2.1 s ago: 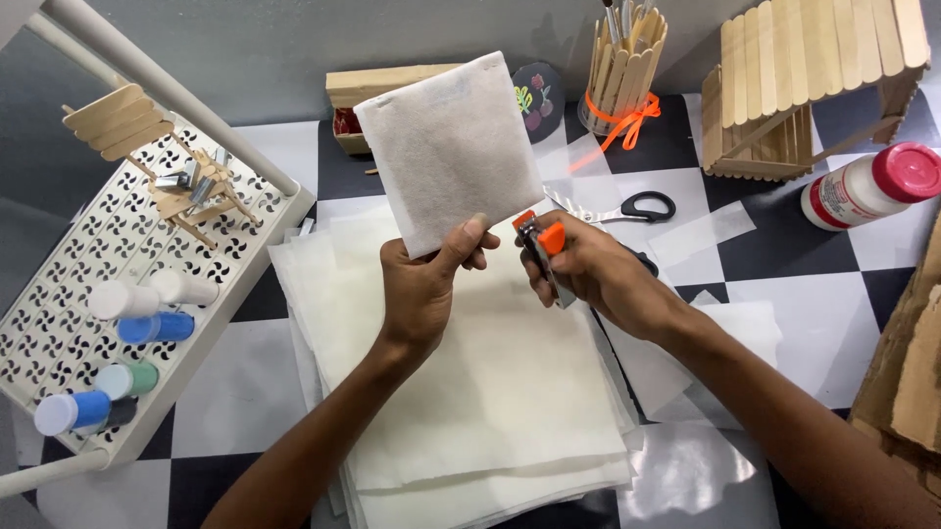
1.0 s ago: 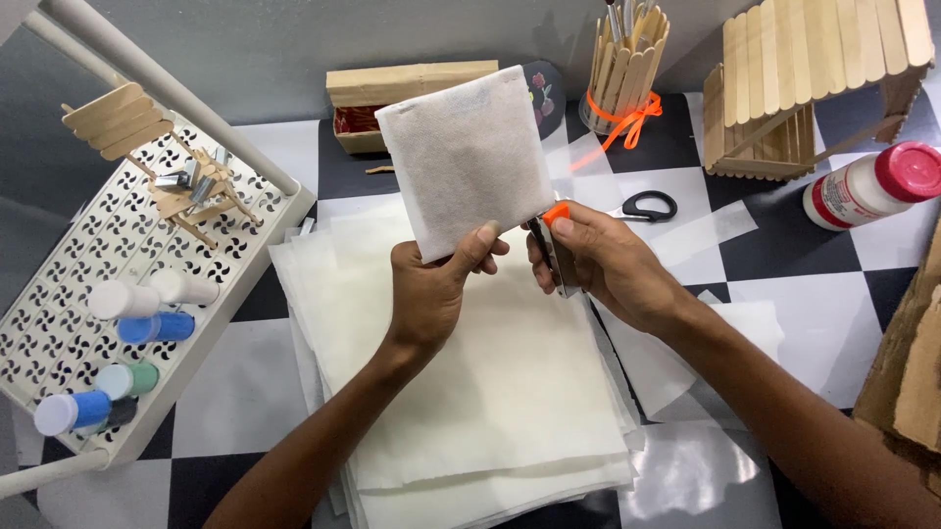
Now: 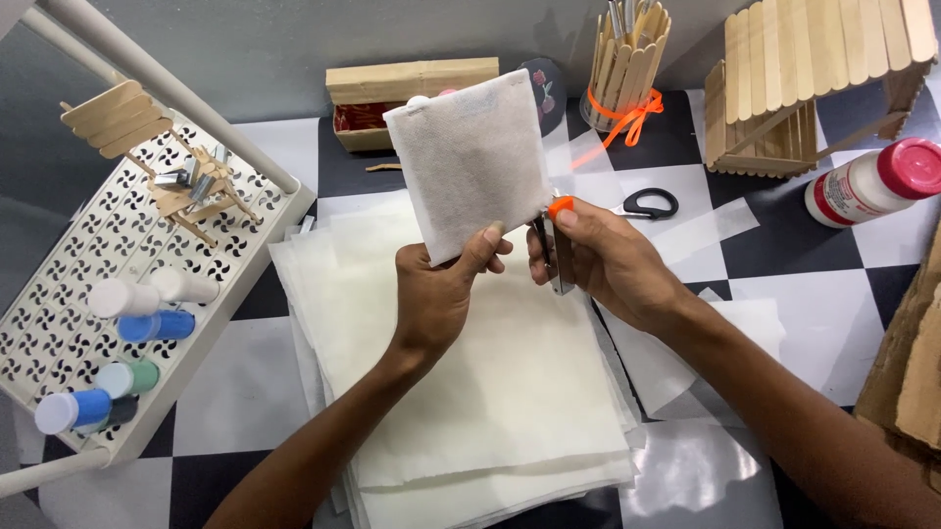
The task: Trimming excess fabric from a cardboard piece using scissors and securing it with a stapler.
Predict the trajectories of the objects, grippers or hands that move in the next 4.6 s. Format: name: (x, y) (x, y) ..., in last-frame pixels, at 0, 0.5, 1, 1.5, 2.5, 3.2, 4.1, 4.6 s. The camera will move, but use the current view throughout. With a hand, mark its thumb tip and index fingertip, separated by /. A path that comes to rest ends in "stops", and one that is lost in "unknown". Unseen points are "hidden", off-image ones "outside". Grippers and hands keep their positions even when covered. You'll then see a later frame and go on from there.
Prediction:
fabric-covered cardboard square: (469, 165) (473, 166) (477, 167) (484, 174) (480, 174) (513, 171) (529, 156) (526, 160)
orange and metal stapler: (556, 245) (557, 248) (559, 250) (568, 255) (572, 256) (613, 216) (630, 204) (628, 205)
left hand: (497, 236)/(503, 245) (502, 236)/(506, 248) (504, 238)/(507, 243) (509, 242)/(515, 249) (508, 243)/(514, 249) (519, 243)/(526, 255) (505, 231)/(496, 211) (513, 236)/(494, 202)
right hand: (561, 209)/(522, 219) (555, 219)/(531, 232) (556, 220)/(537, 231) (557, 222)/(544, 231) (577, 236)/(533, 221) (562, 220)/(581, 194) (582, 202)/(596, 169) (579, 204)/(593, 169)

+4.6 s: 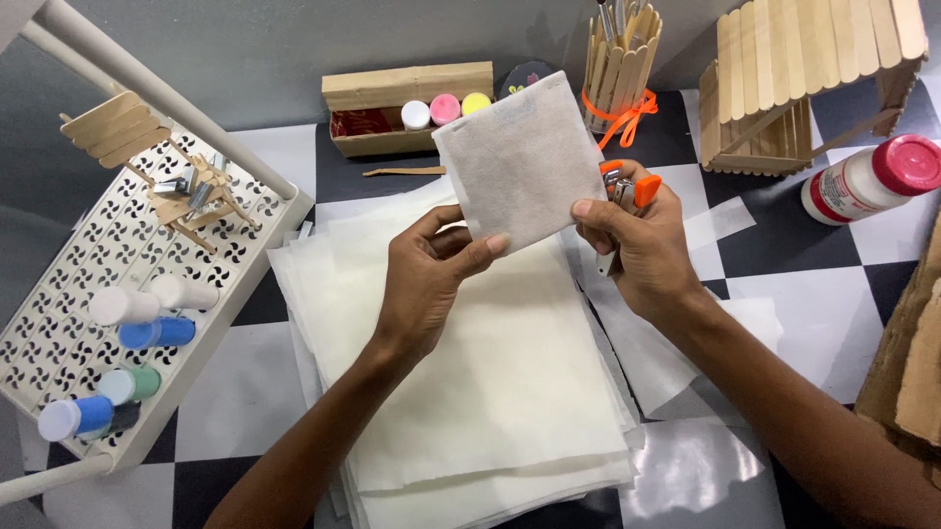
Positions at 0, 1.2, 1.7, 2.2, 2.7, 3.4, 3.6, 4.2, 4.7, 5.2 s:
fabric-covered cardboard square: (520, 163) (496, 150) (512, 159) (504, 162) (504, 168) (511, 170) (511, 170) (516, 172) (521, 170) (502, 158)
orange and metal stapler: (623, 206) (532, 278) (525, 279) (528, 277) (534, 280) (540, 276) (540, 275) (544, 277) (551, 279) (551, 272)
left hand: (509, 239)/(490, 206) (504, 243)/(476, 207) (504, 247)/(484, 223) (500, 245)/(474, 217) (503, 246)/(483, 219) (512, 246)/(501, 227) (516, 245)/(505, 228) (518, 251)/(512, 228) (523, 252)/(518, 229) (505, 241)/(500, 218)
right hand: (575, 206)/(588, 171) (531, 252)/(502, 257) (529, 255)/(491, 249) (528, 251)/(497, 242) (519, 246)/(511, 265) (521, 233)/(520, 259) (520, 231)/(517, 255) (522, 231)/(521, 257) (531, 231)/(534, 258) (540, 220)/(524, 243)

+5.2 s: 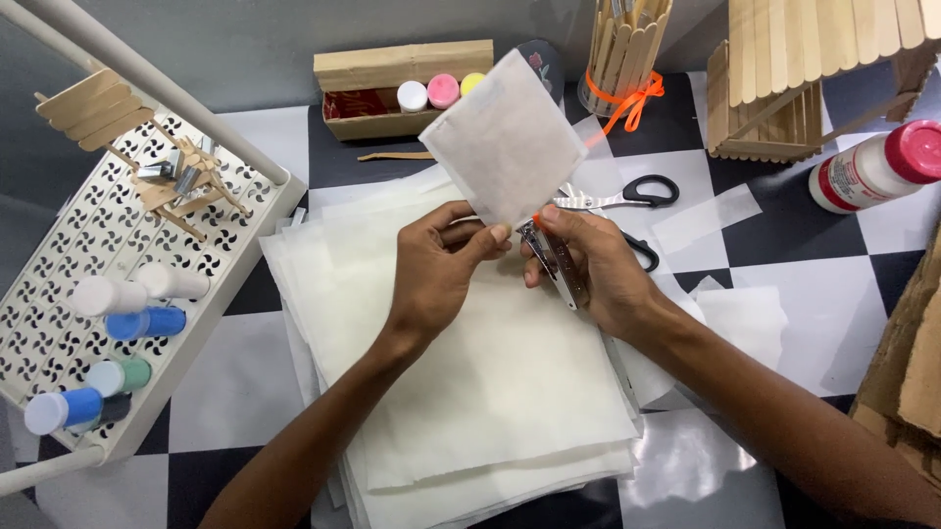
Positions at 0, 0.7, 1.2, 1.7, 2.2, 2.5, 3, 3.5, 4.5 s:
fabric-covered cardboard square: (503, 143) (481, 119) (527, 142) (527, 162) (512, 173) (501, 167) (494, 161) (501, 155) (510, 156)
left hand: (505, 230)/(500, 205) (487, 213)/(478, 193) (515, 237)/(509, 209) (483, 225)/(436, 169) (503, 241)/(505, 223) (489, 228)/(490, 216) (490, 224)/(485, 215) (497, 229)/(494, 220) (521, 249)/(494, 174)
right hand: (541, 208)/(525, 232) (508, 272)/(524, 222) (588, 171)/(592, 156) (589, 202)/(578, 202) (583, 209)/(566, 206) (570, 210)/(566, 205) (559, 210)/(566, 202) (562, 206)/(587, 158) (562, 198)/(566, 185)

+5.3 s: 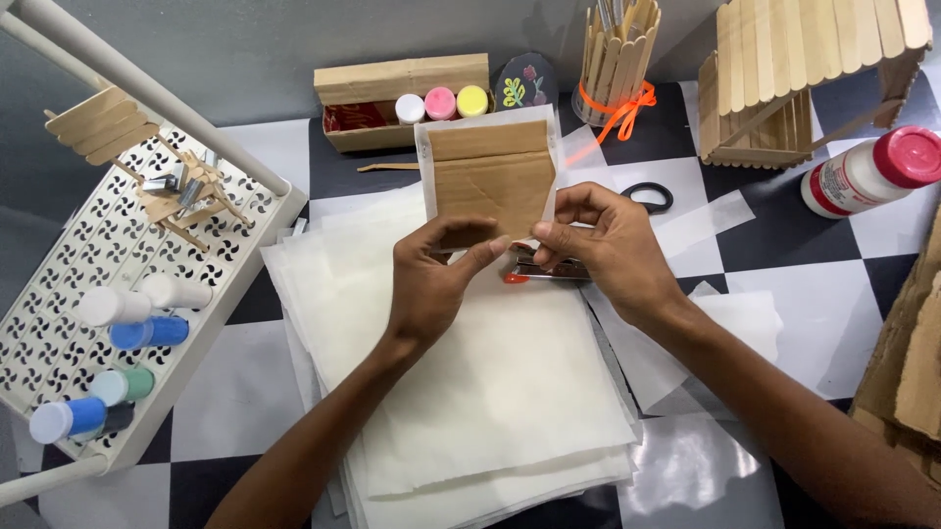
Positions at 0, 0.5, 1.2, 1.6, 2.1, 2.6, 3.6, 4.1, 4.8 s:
fabric-covered cardboard square: (490, 176) (502, 200) (503, 219) (498, 236) (495, 246) (414, 202) (484, 278) (461, 298) (460, 306)
orange and metal stapler: (551, 266) (551, 266) (551, 266) (551, 266) (551, 266) (537, 277) (650, 241) stops
left hand: (505, 247)/(494, 223) (451, 219)/(460, 228) (477, 217)/(485, 210) (458, 211)/(452, 173) (473, 212)/(470, 201) (388, 165)/(383, 154) (443, 257)/(435, 220) (421, 238)/(421, 222) (423, 248)/(424, 237)
right hand: (536, 229)/(545, 209) (583, 199)/(576, 201) (551, 211)/(555, 177) (545, 230)/(552, 183) (551, 213)/(554, 181) (517, 311)/(507, 254) (513, 292)/(498, 251) (499, 324)/(468, 288) (501, 326)/(466, 289)

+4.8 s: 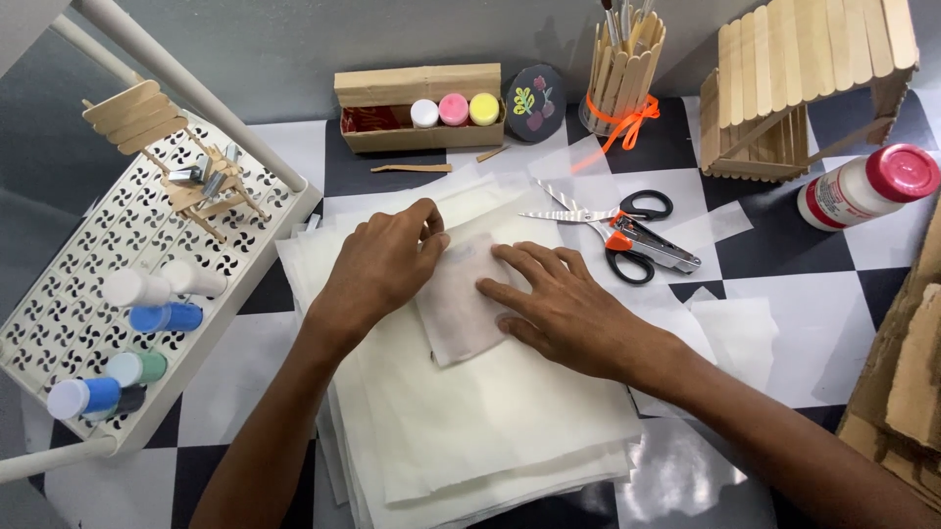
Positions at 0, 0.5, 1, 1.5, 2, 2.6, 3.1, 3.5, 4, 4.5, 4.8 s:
fabric-covered cardboard square: (468, 301) (454, 300) (432, 242) (446, 250) (455, 262) (459, 264) stops
orange and metal stapler: (653, 242) (653, 242) (640, 242) (653, 214) (690, 184) (682, 197) stops
black-handled scissors: (601, 220) (601, 220) (601, 220) (601, 220) (601, 220) (611, 221) (615, 230) (622, 209) (664, 257) (658, 269) (666, 250)
white fabric sheet: (479, 353) (475, 356) (465, 286) (476, 295) (483, 305) stops
left hand: (435, 243)/(436, 233) (430, 268)/(435, 226) (408, 220)/(411, 188) (421, 224)/(427, 204) (433, 232)/(431, 213) (481, 258)/(480, 200) (494, 316)/(506, 254) (492, 318)/(508, 255) (488, 324)/(505, 255) (486, 326)/(506, 254) (491, 302)/(504, 254)
right hand: (507, 322)/(474, 285) (511, 295)/(489, 255) (611, 254)/(609, 210) (628, 224)/(638, 198) (639, 216)/(652, 173) (662, 260)/(619, 217) (659, 255)/(648, 227) (660, 240)/(650, 200) (690, 296)/(673, 269) (698, 297)/(659, 269) (692, 284)/(676, 261)

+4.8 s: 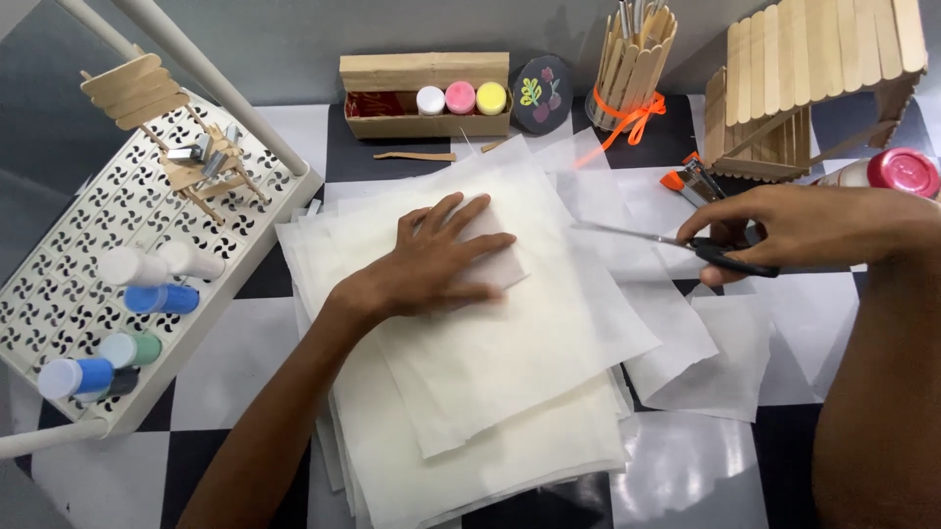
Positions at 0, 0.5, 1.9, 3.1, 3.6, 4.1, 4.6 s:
fabric-covered cardboard square: (466, 259) (469, 257) (466, 256) (456, 212) (459, 209) (427, 180) (405, 155)
black-handled scissors: (679, 244) (572, 258) (557, 240) (583, 197) (564, 253) (576, 314) (569, 257)
white fabric sheet: (488, 300) (487, 301) (495, 291) (471, 221) (485, 195) (435, 168) (420, 156)
left hand: (496, 293)/(510, 246) (498, 266)/(504, 256) (458, 233)/(460, 200) (440, 190)/(433, 178) (440, 197)/(420, 192) (395, 184)/(384, 165) (371, 160)/(343, 138)
right hand: (698, 280)/(682, 257) (579, 279)/(555, 274) (555, 258)/(539, 254) (584, 225)/(564, 211) (555, 280)/(544, 268) (590, 368)/(588, 357) (568, 303)/(551, 281)

